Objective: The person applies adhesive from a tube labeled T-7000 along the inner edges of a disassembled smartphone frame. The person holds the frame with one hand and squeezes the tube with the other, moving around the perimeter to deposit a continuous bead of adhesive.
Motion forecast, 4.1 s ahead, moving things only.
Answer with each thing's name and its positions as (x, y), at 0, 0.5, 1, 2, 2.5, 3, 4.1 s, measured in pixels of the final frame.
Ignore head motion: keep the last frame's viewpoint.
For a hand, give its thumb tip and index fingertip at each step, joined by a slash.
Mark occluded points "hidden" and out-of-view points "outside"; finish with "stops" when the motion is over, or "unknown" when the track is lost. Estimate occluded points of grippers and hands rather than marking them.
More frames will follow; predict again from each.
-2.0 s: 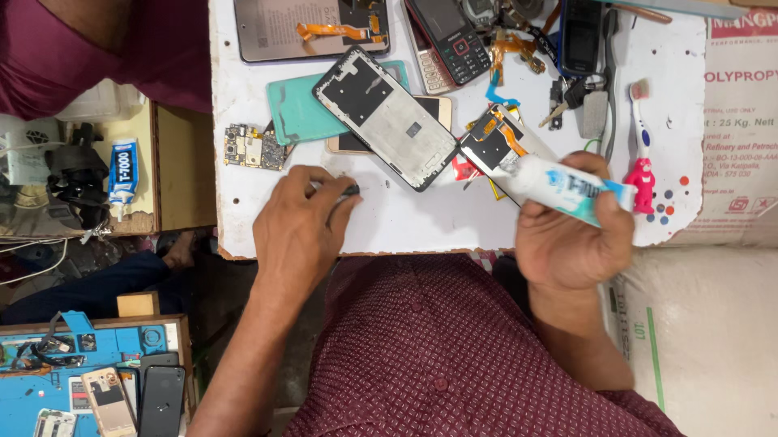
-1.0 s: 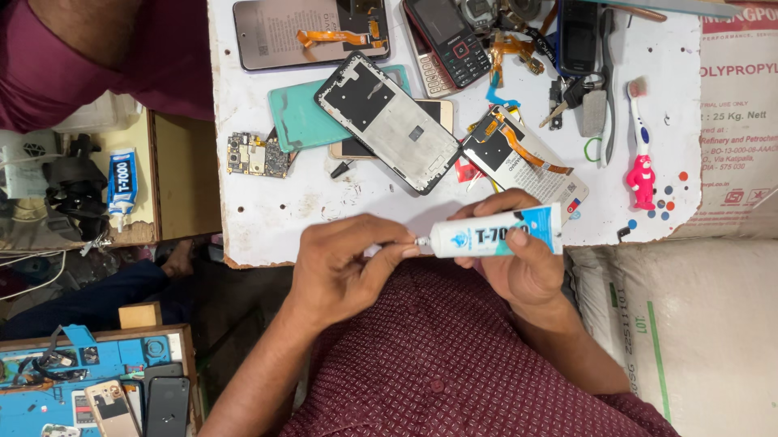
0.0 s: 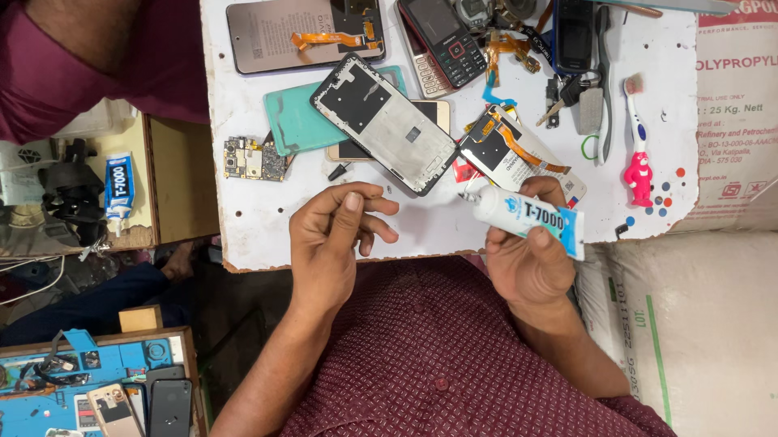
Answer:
white and blue T-7000 adhesive tube: (526, 217) (479, 136) (451, 133) (548, 234) (574, 207) (531, 198) (517, 204)
silver and black smartphone frame: (385, 124) (385, 124) (394, 121) (446, 263) (410, 208) (406, 217) (401, 219)
left hand: (357, 200)/(379, 197) (209, 231)/(180, 206) (219, 255)/(202, 232) (438, 198)/(503, 213) (380, 165)/(445, 160) (381, 171)/(437, 154) (380, 185)/(427, 159)
right hand: (543, 226)/(525, 200) (431, 173)/(463, 129) (410, 190)/(433, 117) (509, 293)/(544, 238) (624, 238)/(572, 169) (550, 209)/(521, 147) (535, 217)/(503, 161)

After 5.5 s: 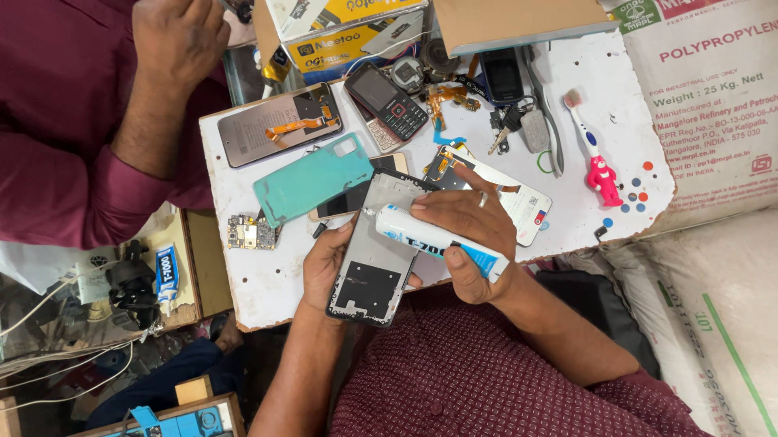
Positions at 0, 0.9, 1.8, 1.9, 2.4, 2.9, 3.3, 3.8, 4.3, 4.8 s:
white and blue T-7000 adhesive tube: (439, 242) (417, 265) (394, 293) (392, 296) (415, 280) (396, 300) stops
silver and black smartphone frame: (381, 248) (381, 234) (383, 214) (382, 213) (373, 215) (392, 212) (385, 206) stops
left hand: (344, 221)/(393, 207) (339, 217)/(371, 194) (343, 197)/(371, 182) (343, 195)/(372, 181) (335, 191)/(394, 171) (354, 190)/(388, 186) (346, 189)/(379, 184) stops
right hand: (450, 244)/(419, 210) (422, 270)/(396, 237) (400, 303)/(375, 267) (398, 306)/(371, 270) (436, 282)/(388, 250) (395, 300)/(372, 266) (396, 298)/(374, 268) (394, 302)/(372, 269) (393, 297)/(372, 271) (392, 295)/(372, 276)

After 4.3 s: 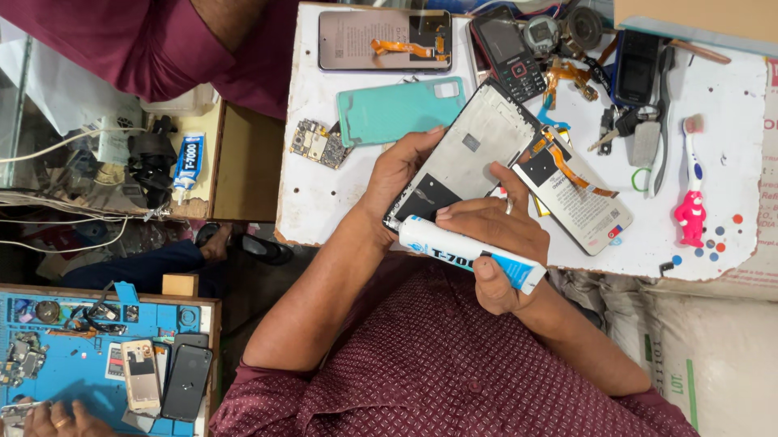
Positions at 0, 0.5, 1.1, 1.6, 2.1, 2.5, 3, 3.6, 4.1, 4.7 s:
white and blue T-7000 adhesive tube: (468, 252) (467, 254) (475, 252) (469, 254) (477, 254) (528, 251) (522, 261) (489, 265) (485, 265) (498, 256)
silver and black smartphone frame: (462, 164) (461, 164) (461, 166) (460, 169) (461, 171) (455, 169) (352, 149) (340, 151) (347, 149) (348, 148)
left hand: (434, 130)/(470, 139) (434, 132)/(467, 141) (435, 131)/(469, 142) (435, 137)/(468, 147) (435, 138)/(470, 145) (425, 124)/(477, 133) (279, 170)/(352, 106) (264, 179)/(345, 118) (265, 175)/(351, 115) (267, 174)/(353, 114)
right hand: (479, 253)/(444, 221) (475, 250)/(443, 227) (482, 248)/(449, 223) (475, 251)/(445, 223) (483, 249)/(451, 230) (554, 249)/(497, 231) (557, 285)/(508, 229) (479, 277)/(470, 235) (472, 274)/(468, 235) (487, 258)/(481, 224)

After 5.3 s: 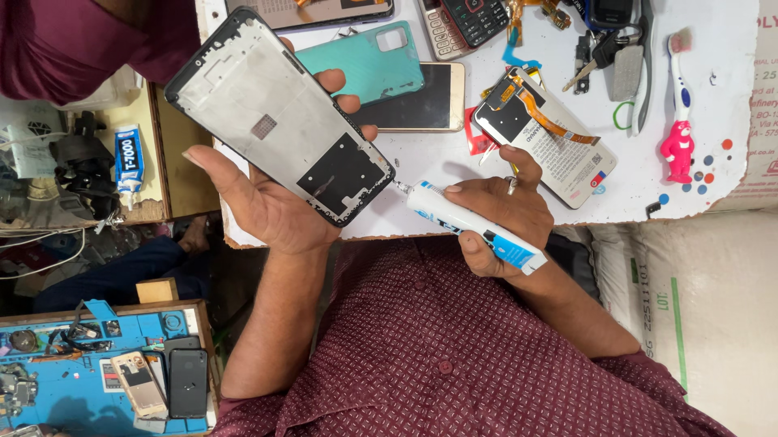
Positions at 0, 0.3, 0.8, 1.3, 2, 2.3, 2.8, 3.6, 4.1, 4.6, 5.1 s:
white and blue T-7000 adhesive tube: (473, 226) (481, 217) (481, 147) (426, 162) (426, 158) (426, 163) (420, 169) (439, 166) (415, 182) (432, 173) (427, 176)
silver and black smartphone frame: (280, 118) (283, 116) (383, 152) (388, 162) (392, 164) (391, 165) (391, 165) stops
left hand: (185, 161)/(278, 69) (188, 156)/(283, 74) (314, 136)/(383, 89) (319, 133)/(378, 106) (325, 135)/(383, 111) (325, 136)/(389, 110) (326, 141)/(387, 113) (321, 143)/(388, 107) (327, 146)/(383, 117) (324, 143)/(392, 106) (323, 145)/(389, 113)
right hand: (458, 228)/(450, 185) (470, 217)/(463, 181) (476, 163)/(465, 98) (405, 169)/(399, 117) (403, 170)/(396, 117) (405, 170)/(405, 119) (397, 176)/(396, 128) (413, 167)/(417, 121) (393, 190)/(392, 138) (407, 176)/(414, 133) (403, 183)/(404, 137)

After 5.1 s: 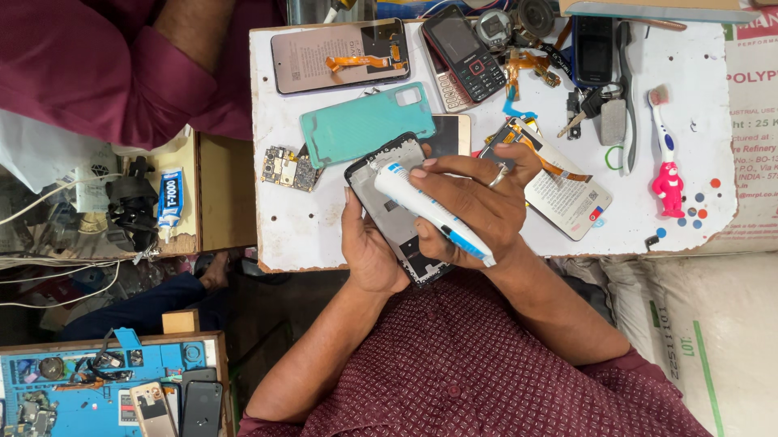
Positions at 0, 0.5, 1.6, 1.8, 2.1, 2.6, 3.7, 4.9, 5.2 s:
white and blue T-7000 adhesive tube: (433, 212) (443, 207) (442, 206) (436, 208) (447, 202) (459, 204) (495, 202) (479, 214) (467, 220)
silver and black smartphone frame: (402, 210) (404, 210) (403, 209) (402, 208) (401, 209) (404, 210) (418, 217) (418, 228) (415, 229)
right hand: (412, 218)/(413, 180) (424, 212)/(425, 174) (422, 212)/(428, 176) (414, 217)/(416, 178) (427, 207)/(432, 171) (443, 207)/(446, 174) (480, 201)/(479, 157) (455, 208)/(463, 170) (446, 217)/(452, 181)

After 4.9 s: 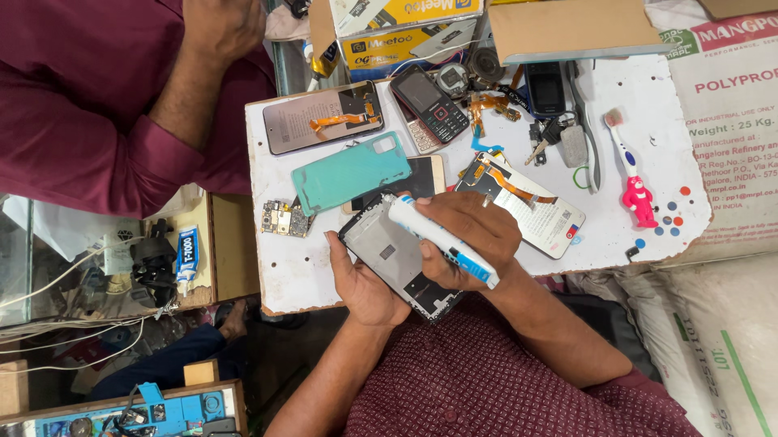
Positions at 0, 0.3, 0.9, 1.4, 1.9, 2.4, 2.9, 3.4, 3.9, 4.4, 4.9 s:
white and blue T-7000 adhesive tube: (442, 239) (433, 246) (433, 245) (435, 246) (466, 225) (511, 187) (510, 173) (436, 288) (423, 290) stops
silver and black smartphone frame: (402, 257) (398, 259) (398, 257) (399, 257) (401, 257) (407, 229) (432, 255) (411, 234) (410, 235) (414, 236) (417, 234)
left hand: (325, 233)/(393, 199) (323, 235)/(386, 198) (322, 236)/(386, 198) (322, 235)/(388, 197) (318, 233)/(398, 201) (318, 241)/(357, 189) (369, 244)/(437, 202) (356, 241)/(413, 187) (358, 241)/(412, 187) (363, 241)/(417, 188) (363, 240)/(420, 187)
right hand: (420, 237)/(423, 201) (413, 246)/(414, 213) (413, 244)/(417, 209) (412, 246)/(415, 212) (447, 223)/(449, 184) (536, 187)/(494, 149) (538, 169)/(488, 154) (421, 297)/(404, 260) (403, 294)/(391, 260) (407, 295)/(394, 264) (405, 291)/(397, 258)

